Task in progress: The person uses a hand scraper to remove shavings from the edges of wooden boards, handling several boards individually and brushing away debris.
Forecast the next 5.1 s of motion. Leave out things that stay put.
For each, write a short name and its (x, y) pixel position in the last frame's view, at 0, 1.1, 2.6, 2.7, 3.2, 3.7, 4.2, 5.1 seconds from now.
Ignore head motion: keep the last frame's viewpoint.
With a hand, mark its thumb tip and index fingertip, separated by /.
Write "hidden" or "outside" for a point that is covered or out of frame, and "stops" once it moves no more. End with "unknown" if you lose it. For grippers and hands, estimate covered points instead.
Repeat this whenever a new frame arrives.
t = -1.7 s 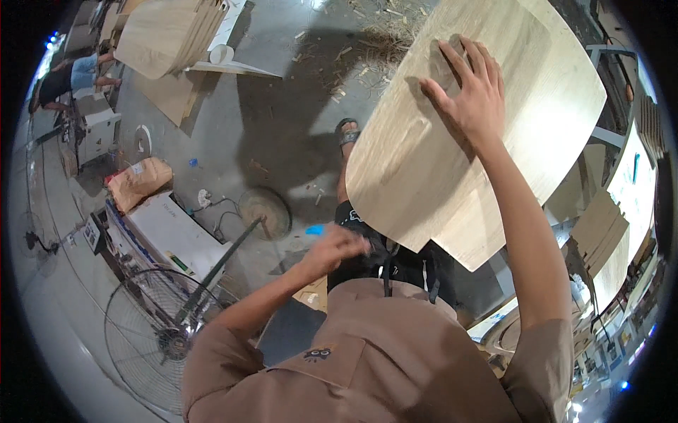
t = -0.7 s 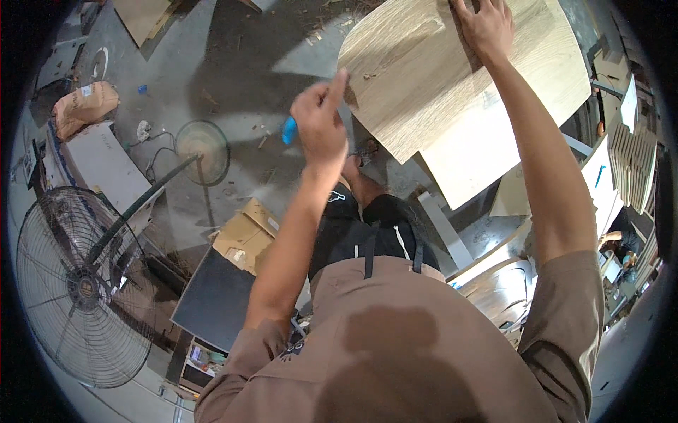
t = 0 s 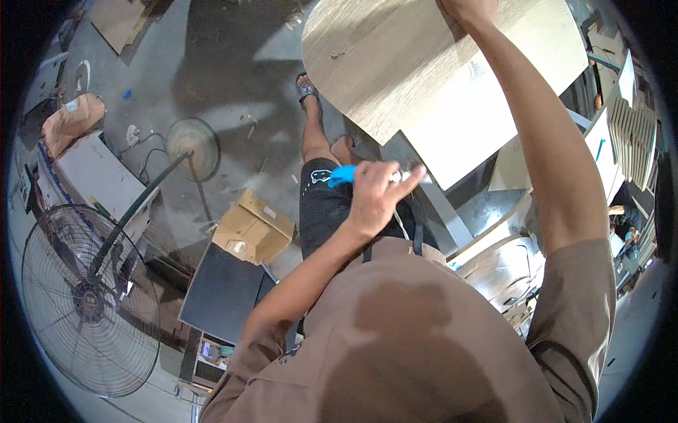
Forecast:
blue-handled scraper blade: (376, 176) outside hidden outside outside outside outside (282, 25)
oak-grain board with one rounded corner: (390, 44) (390, 44) outside (485, 14) hidden outside (467, 1) outside
left hand: (397, 178)/(419, 164) outside outside outside outside outside (363, 3)/outside (301, 31)/(295, 32)
right hand: outside outside (342, 100)/(352, 62) (392, 112)/(419, 64) unknown

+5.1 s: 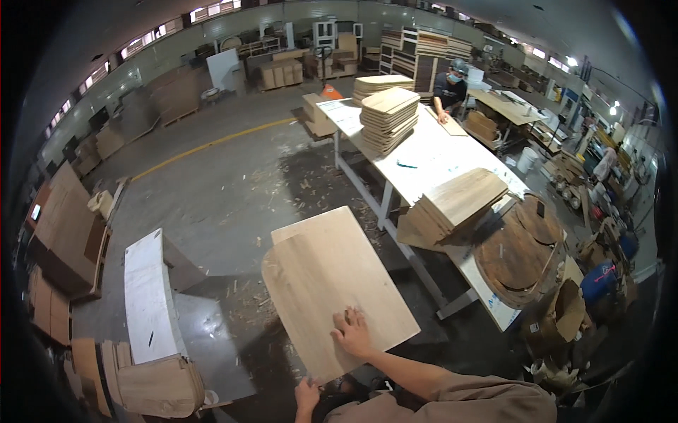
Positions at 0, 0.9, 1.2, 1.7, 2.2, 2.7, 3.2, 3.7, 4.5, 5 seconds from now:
blue-handled scraper blade: (308, 385) (314, 414) (318, 405) (317, 401) (320, 399) (316, 399) (308, 392) (301, 380) (309, 386) (309, 388)
oak-grain board with one rounded corner: (311, 307) (321, 325) stops
left hand: (317, 379)/(315, 381) (318, 409)/(309, 405) (328, 402)/(311, 393) (325, 398)/(314, 386) (328, 397)/(317, 388) (324, 397)/(314, 388) (317, 392)/(310, 379) (310, 382)/(304, 369) (319, 386)/(311, 374) (319, 389)/(311, 378)
right hand: (334, 331)/(340, 313) (326, 328)/(324, 309) (323, 339)/(321, 319) (321, 339)/(323, 316) (320, 330)/(335, 302) (320, 333)/(332, 304) (324, 334)/(337, 305) (324, 335)/(337, 306) unknown

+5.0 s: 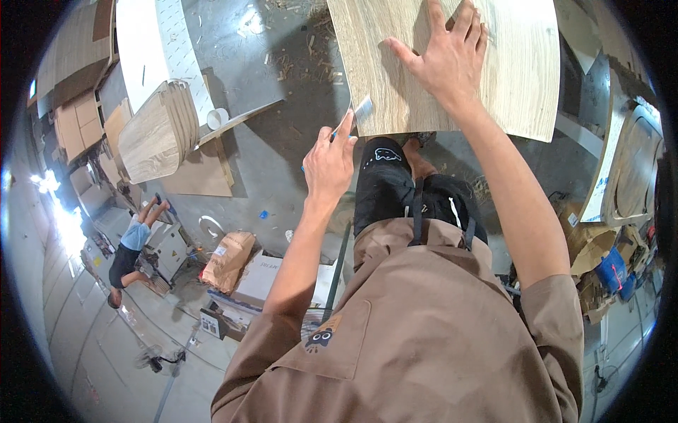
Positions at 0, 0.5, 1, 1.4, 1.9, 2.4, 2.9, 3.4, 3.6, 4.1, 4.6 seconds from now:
blue-handled scraper blade: (338, 130) (334, 116) (335, 116) (332, 113) (327, 97) (312, 39) outside outside outside outside outside
oak-grain board with one rounded corner: (394, 26) (394, 26) (394, 26) (394, 26) (394, 26) (394, 26) (394, 26) (406, 4) (429, 13) (455, 20) (443, 16)
left hand: (353, 136)/(347, 111) (350, 122)/(343, 97) (348, 123)/(342, 99) (346, 120)/(338, 96) (342, 100)/(334, 77) (329, 39)/(322, 19) outside outside outside outside outside

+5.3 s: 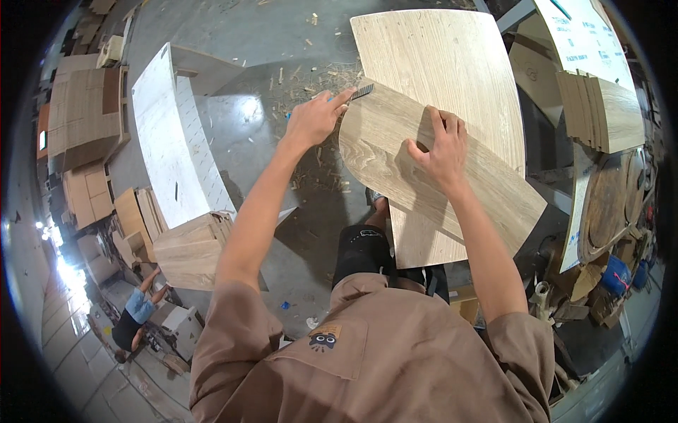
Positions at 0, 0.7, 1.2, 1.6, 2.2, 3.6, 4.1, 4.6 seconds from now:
blue-handled scraper blade: (331, 103) (317, 152) (334, 79) (313, 65) (322, 82) (368, 295) (343, 182) (328, 74)
oak-grain board with one rounded corner: (436, 164) (442, 171) (422, 146) (408, 139) (414, 157) stops
left hand: (345, 107)/(352, 89) (336, 146)/(331, 147) (357, 78)/(345, 80) (319, 54)/(322, 54) (334, 80)/(361, 64) (378, 300)/(392, 293) (349, 179)/(337, 158) (338, 70)/(336, 46)
right hand: (413, 140)/(432, 108) (433, 140)/(452, 121) (443, 185)/(458, 150) (425, 178)/(442, 143) (428, 175)/(442, 142) (421, 157)/(440, 128) (424, 179)/(440, 148) (425, 202)/(442, 168)

